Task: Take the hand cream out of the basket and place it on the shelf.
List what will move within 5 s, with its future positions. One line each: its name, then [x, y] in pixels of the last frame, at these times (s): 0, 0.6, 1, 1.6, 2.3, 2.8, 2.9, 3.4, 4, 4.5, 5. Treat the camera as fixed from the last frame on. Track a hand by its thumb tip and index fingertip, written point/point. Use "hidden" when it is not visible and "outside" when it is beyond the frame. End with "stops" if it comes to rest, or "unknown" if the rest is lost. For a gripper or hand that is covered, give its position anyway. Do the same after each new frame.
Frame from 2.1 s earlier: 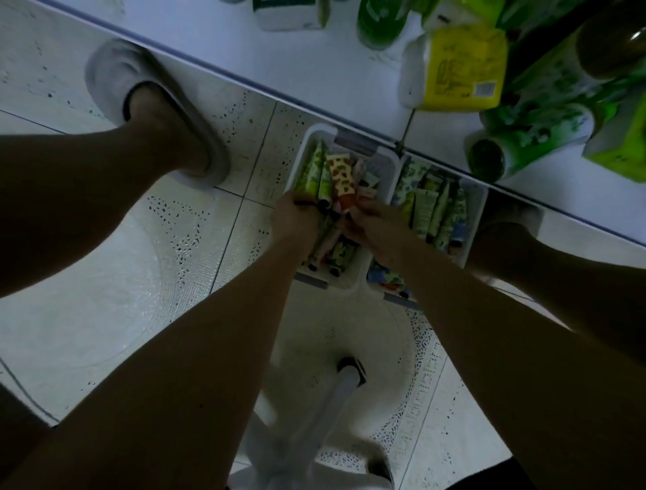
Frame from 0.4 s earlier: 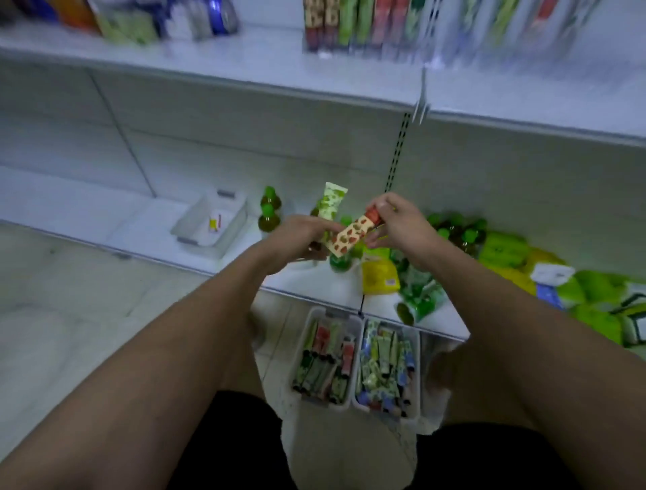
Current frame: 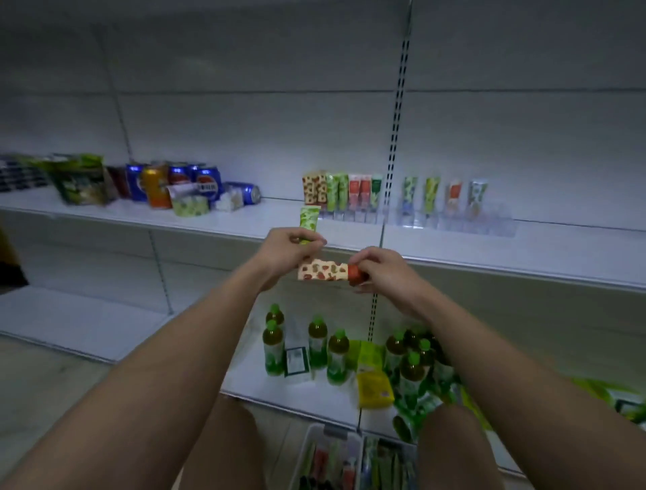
cream tube with brown spots and red end: [329, 271] [329, 193] [350, 183] [360, 177] [356, 182] [358, 184] [357, 184] [351, 182] [316, 183] [312, 189] [301, 208]
light green patterned hand cream tube: [308, 222] [310, 159] [317, 162] [339, 165] [343, 164] [342, 180] [341, 182] [340, 195] stops
left hand: [323, 247]/[326, 244] [322, 185]/[326, 182] [309, 177]/[310, 159] [329, 169]/[324, 162] [347, 162]/[347, 153] [348, 166]/[347, 162] [348, 169]/[346, 164] [344, 165]/[344, 156] [325, 225]/[326, 221] [323, 224]/[324, 222] [287, 239]/[291, 237]
right hand: [358, 260]/[348, 264] [335, 201]/[332, 197] [353, 182]/[354, 172] [364, 167]/[365, 171] [362, 173]/[357, 168] [362, 177]/[357, 171] [362, 176]/[356, 171] [352, 169]/[349, 167] [322, 168]/[317, 166] [320, 173]/[321, 166] [304, 242]/[310, 250]

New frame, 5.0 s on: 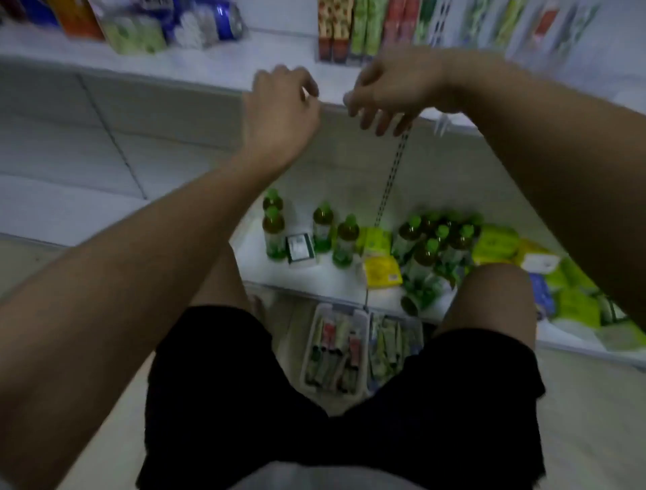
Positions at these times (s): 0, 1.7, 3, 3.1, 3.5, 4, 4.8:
light green patterned hand cream tube: hidden [329, 332] [365, 27] outside outside [354, 2] [360, 20]
light green patterned hand cream tube: hidden [357, 337] [449, 29] outside outside outside outside
left hand: [312, 92]/[315, 90] [347, 352]/[324, 337] [399, 30]/[389, 24] outside outside outside outside
right hand: [344, 96]/[350, 113] [352, 335]/[350, 338] outside/[440, 22] outside outside outside outside

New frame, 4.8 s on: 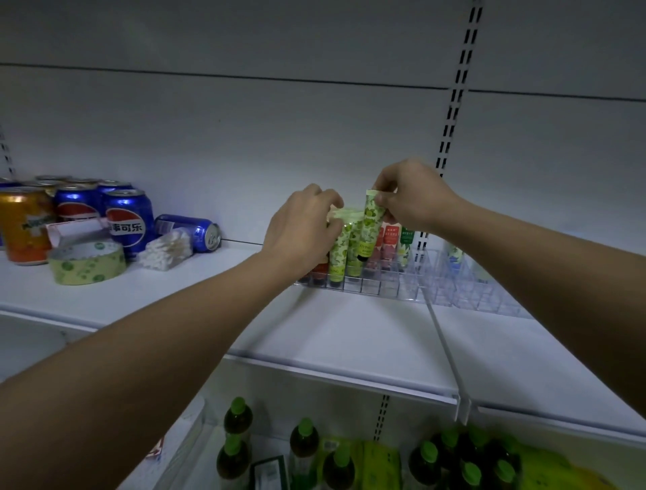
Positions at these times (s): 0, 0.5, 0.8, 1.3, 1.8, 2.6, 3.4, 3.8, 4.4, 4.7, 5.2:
light green patterned hand cream tube: [369, 224] [356, 243] [353, 253] [357, 257] stops
pink hand cream tube: hidden hidden hidden hidden hidden hidden hidden outside outside outside [402, 292]
pink hand cream tube: hidden hidden hidden hidden hidden hidden outside outside outside outside [516, 342]
left hand: [340, 213]/[340, 200] [341, 312]/[335, 296] [341, 311]/[334, 295] [310, 303]/[303, 301] [286, 471]/[296, 455] unknown
right hand: [378, 193]/[373, 195] [361, 211]/[354, 211] [358, 220]/[350, 219] [371, 264]/[373, 266] outside outside outside outside outside outside [535, 294]/[530, 306]

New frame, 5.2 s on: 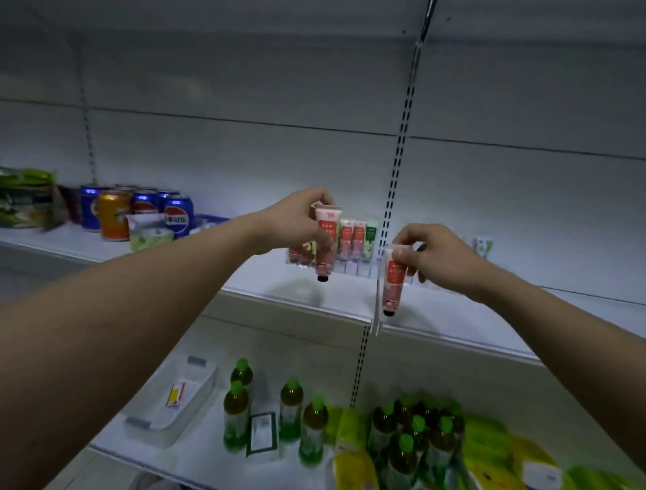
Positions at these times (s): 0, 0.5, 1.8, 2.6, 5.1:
pink hand cream tube: [326, 242] [339, 225] [344, 231] [346, 237] hidden
pink hand cream tube: [395, 279] [369, 230] [357, 240] stops
left hand: [328, 244]/[331, 220] [342, 203]/[345, 200] [348, 212]/[349, 207] [353, 215]/[353, 210] outside
right hand: [396, 249]/[394, 255] [372, 207]/[371, 210] [334, 287]/[334, 276] [335, 287]/[335, 275] outside

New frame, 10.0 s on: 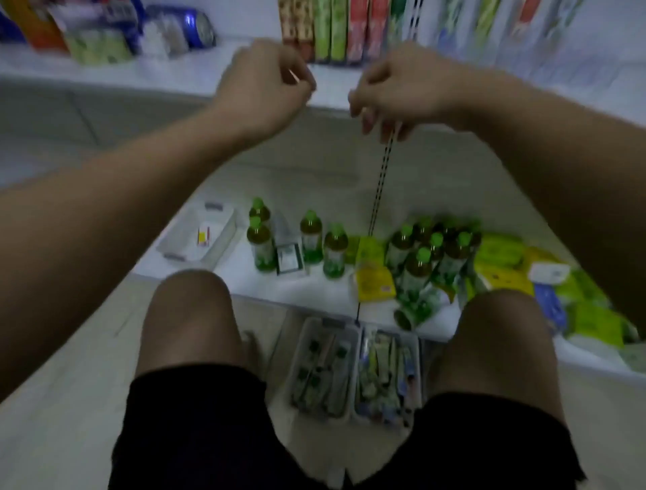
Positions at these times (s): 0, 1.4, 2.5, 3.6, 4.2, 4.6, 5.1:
pink hand cream tube: hidden [329, 349] [361, 218] outside [375, 21] stops
white and dark green hand cream tube: hidden [303, 384] [325, 178] outside outside outside outside
left hand: [306, 78]/[316, 82] [321, 393]/[314, 386] [333, 207]/[319, 182] outside outside outside outside
right hand: [353, 94]/[355, 117] [326, 361]/[324, 352] [351, 211]/[344, 217] outside outside [388, 65]/[386, 71] [389, 78]/[382, 67]

